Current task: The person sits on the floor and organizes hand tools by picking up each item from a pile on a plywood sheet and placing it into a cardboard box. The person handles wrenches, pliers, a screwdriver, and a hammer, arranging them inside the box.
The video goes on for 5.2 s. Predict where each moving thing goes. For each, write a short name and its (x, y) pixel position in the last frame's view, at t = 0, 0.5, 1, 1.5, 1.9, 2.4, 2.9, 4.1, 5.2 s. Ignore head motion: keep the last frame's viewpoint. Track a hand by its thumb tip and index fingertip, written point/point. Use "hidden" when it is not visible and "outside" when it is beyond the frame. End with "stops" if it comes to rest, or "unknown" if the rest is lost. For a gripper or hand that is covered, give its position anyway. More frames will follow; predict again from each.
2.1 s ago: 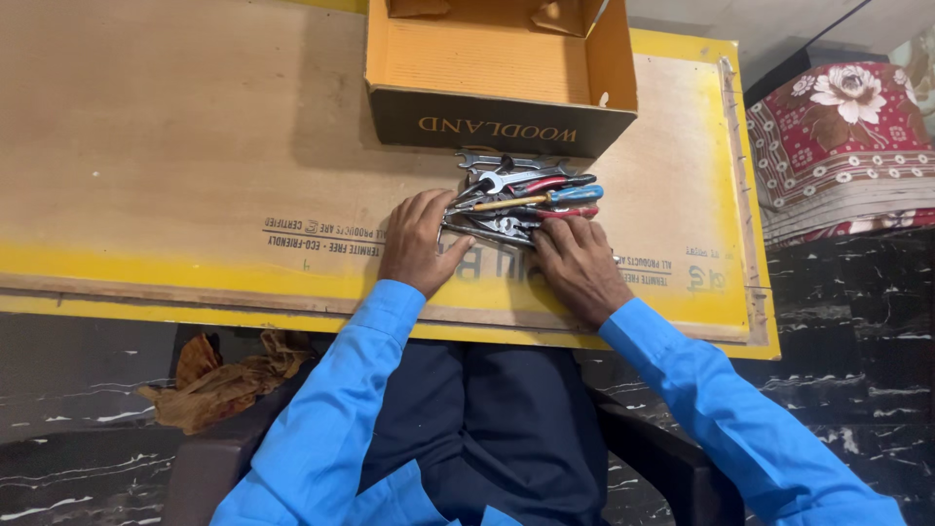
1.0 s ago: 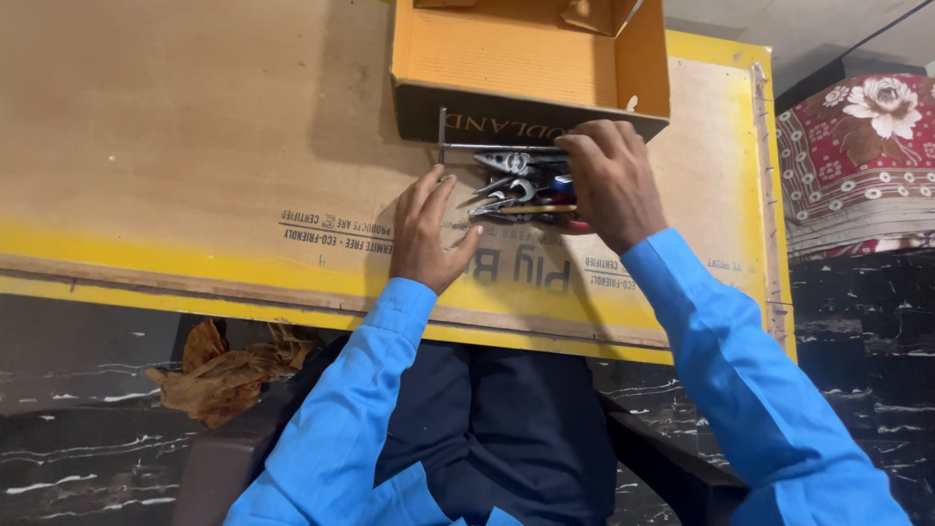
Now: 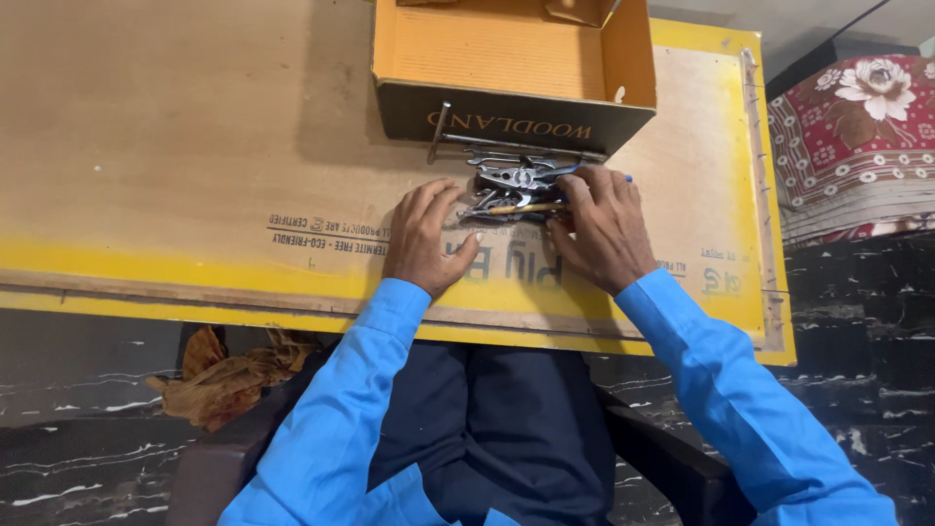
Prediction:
blue-handled pliers: (535, 178) (536, 187) (546, 202) (549, 210) (535, 204) (527, 197) (529, 166) (419, 56) (416, 45)
left hand: (474, 237)/(460, 191) (473, 240)/(458, 190) (474, 238)/(460, 192) (522, 249)/(499, 207) (549, 261)/(522, 205) (528, 253)/(519, 218) (505, 231)/(508, 173) (389, 72)/(374, 39) (411, 103)/(354, 63)
right hand: (557, 224)/(565, 183) (560, 219)/(565, 173) (568, 219)/(567, 183) (541, 222)/(546, 216) (539, 188)/(521, 195) (533, 229)/(527, 209) (536, 197)/(521, 181) (425, 72)/(439, 80) (491, 27)/(490, 7)

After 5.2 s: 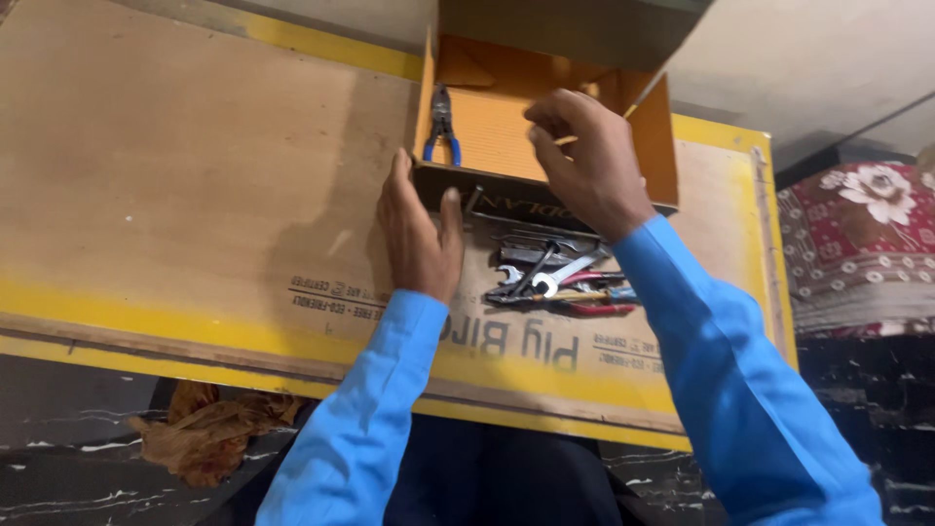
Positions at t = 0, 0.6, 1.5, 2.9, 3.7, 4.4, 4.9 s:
screwdriver with blue handle and yellow shaft: (587, 295) (587, 295) (587, 295) (588, 268) (627, 255) (628, 150) (627, 142)
left hand: (450, 195)/(400, 157) (490, 252)/(470, 211) (535, 308)/(525, 266) (525, 316)/(531, 287) (639, 342)/(632, 340) (563, 203)/(576, 187) (561, 201)/(572, 186)
right hand: (534, 137)/(534, 119) (605, 331)/(610, 312) (622, 324)/(631, 294) (614, 297)/(627, 282) (638, 294)/(625, 259) (627, 160)/(642, 134) (621, 182)/(629, 169)

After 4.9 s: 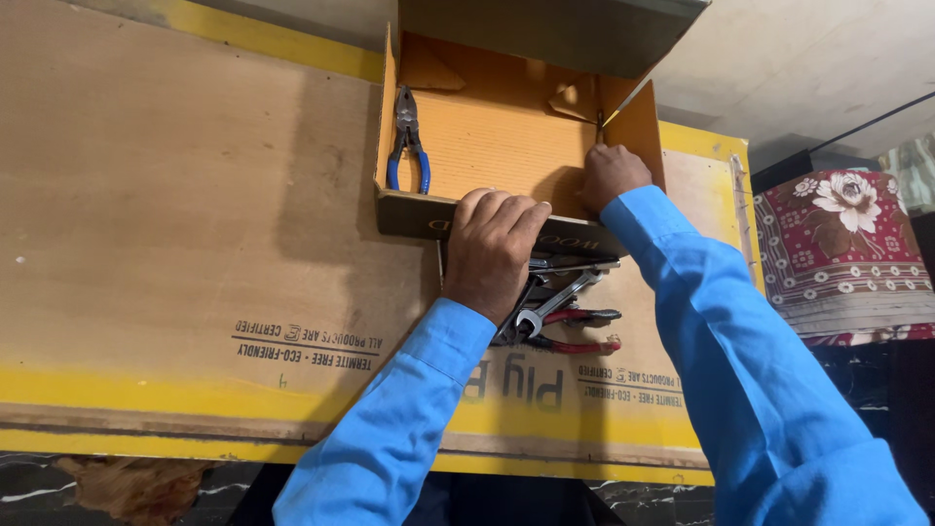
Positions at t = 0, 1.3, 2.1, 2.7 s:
screwdriver with blue handle and yellow shaft: (599, 139) (647, 181) stops
red-and-black-handled pliers: (549, 330) (549, 330) (534, 388) (506, 411)
left hand: (531, 222)/(543, 205) (516, 379)/(513, 332) (499, 379)/(462, 317) (442, 353)/(469, 334)
right hand: (593, 184)/(601, 168) (589, 386)/(616, 326) (573, 392)/(559, 408) (577, 428)/(506, 437)

